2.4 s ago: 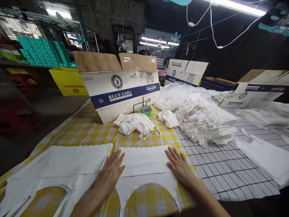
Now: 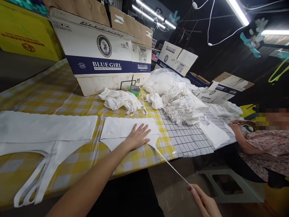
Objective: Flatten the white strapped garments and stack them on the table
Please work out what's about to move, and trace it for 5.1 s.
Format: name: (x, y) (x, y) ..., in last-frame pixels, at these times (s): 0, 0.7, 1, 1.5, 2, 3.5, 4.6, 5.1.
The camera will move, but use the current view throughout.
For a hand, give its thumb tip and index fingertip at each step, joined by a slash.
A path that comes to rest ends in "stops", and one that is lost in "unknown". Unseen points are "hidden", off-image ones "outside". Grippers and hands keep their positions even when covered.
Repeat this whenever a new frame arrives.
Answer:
left hand: (149, 139)/(151, 130) (163, 146)/(164, 154) (163, 147)/(164, 155) (143, 134)/(143, 135) (145, 131)/(145, 132) (143, 132)/(143, 134) (120, 142)/(123, 130) (121, 145)/(123, 133)
right hand: (193, 192)/(189, 190) (167, 149)/(165, 143) (164, 149)/(159, 147) (157, 139)/(153, 137) (151, 131)/(147, 132) (147, 131)/(144, 132) (119, 198)/(117, 186) outside

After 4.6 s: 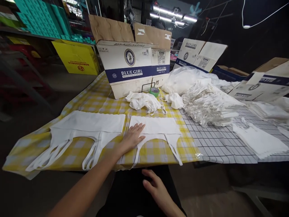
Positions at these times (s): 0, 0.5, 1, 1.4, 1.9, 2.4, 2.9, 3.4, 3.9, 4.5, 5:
right hand: (144, 181)/(142, 172) (149, 199)/(144, 212) outside/(174, 195) (166, 153)/(164, 166) (156, 151)/(156, 149) (150, 149)/(149, 143) (153, 137)/(151, 138) (150, 129)/(149, 132) (151, 129)/(149, 131) (148, 129)/(145, 130) (157, 150)/(154, 143)

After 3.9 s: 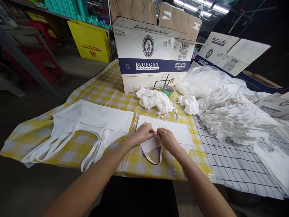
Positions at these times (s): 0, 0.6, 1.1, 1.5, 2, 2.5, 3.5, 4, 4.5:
white strapped camisole: (164, 133) (164, 133) (165, 134) (161, 133) (170, 125) (172, 137) (147, 165) (78, 129) (100, 122)
left hand: (154, 134)/(156, 136) (154, 133)/(153, 137) (150, 133)/(153, 128) (144, 117)/(139, 116) (149, 107)/(146, 108) (130, 137)/(144, 135) (68, 126)/(78, 126) (27, 102)/(27, 109) (72, 101)/(72, 99)
right hand: (160, 134)/(159, 137) (157, 134)/(154, 135) (168, 164)/(164, 154) (184, 126)/(187, 128) (196, 120)/(193, 120) (203, 152)/(200, 153) (213, 176)/(206, 177) (121, 126)/(122, 131) (129, 116)/(129, 120)

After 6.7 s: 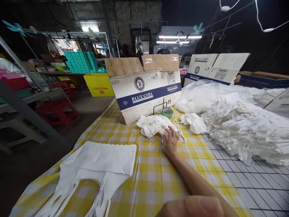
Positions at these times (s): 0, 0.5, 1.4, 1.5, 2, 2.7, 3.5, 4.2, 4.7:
white strapped camisole: (154, 124) (156, 124) (174, 128) (182, 143) (188, 180) (180, 184) (185, 199) (196, 175) (173, 185)
right hand: (166, 135)/(165, 130) (146, 124)/(142, 119) (197, 80)/(192, 87) (208, 77)/(200, 86) (208, 131)/(210, 135) (205, 193)/(200, 190) (194, 184)/(198, 189) (267, 165)/(260, 161) (208, 167)/(205, 164)

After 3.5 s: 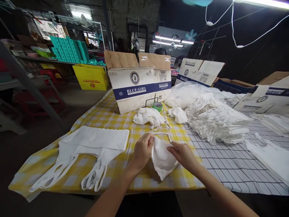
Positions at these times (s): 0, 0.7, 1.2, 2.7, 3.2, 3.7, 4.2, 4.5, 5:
white strapped camisole: (163, 157) (171, 139) (157, 157) (178, 177) (168, 190) (167, 176) (158, 164) (160, 162) (151, 170)
left hand: (151, 139)/(155, 141) (133, 138)/(137, 134) (135, 141)/(137, 136) (39, 149)/(95, 125) (92, 198)/(85, 194) (135, 146)/(127, 149) (139, 143)/(137, 145) (137, 143)/(132, 145) (153, 137)/(147, 142)
right hand: (170, 148)/(173, 152) (209, 128)/(208, 128) (183, 144)/(181, 142) outside (268, 184)/(265, 185) (200, 148)/(202, 151) (181, 146)/(183, 149) (181, 144)/(183, 147) (147, 144)/(148, 137)

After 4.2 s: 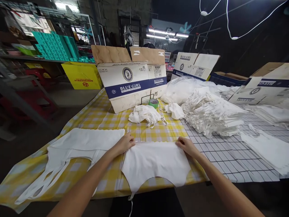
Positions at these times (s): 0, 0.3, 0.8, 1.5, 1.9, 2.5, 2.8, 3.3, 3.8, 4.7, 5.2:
white strapped camisole: (156, 162) (157, 160) (145, 173) (140, 163) (143, 153) (146, 151) (146, 146) (148, 137) (154, 123) (159, 116) (170, 117)
left hand: (135, 142)/(133, 144) (132, 142)/(127, 145) (146, 137)/(140, 142) (129, 153)/(131, 156) (133, 145)/(130, 144) (132, 138)/(133, 138) (133, 133)/(129, 135) (117, 114)/(113, 116) (123, 104)/(115, 106) (128, 97)/(120, 100) (123, 96)/(118, 94)
right hand: (178, 142)/(180, 144) (178, 140)/(180, 143) (140, 145)/(141, 137) (170, 109)/(169, 109) (168, 128)/(170, 131) (167, 139)/(168, 139) (173, 131)/(174, 132) (184, 126)/(180, 126) (195, 106)/(195, 109) (209, 102)/(209, 106) (241, 105)/(241, 107)

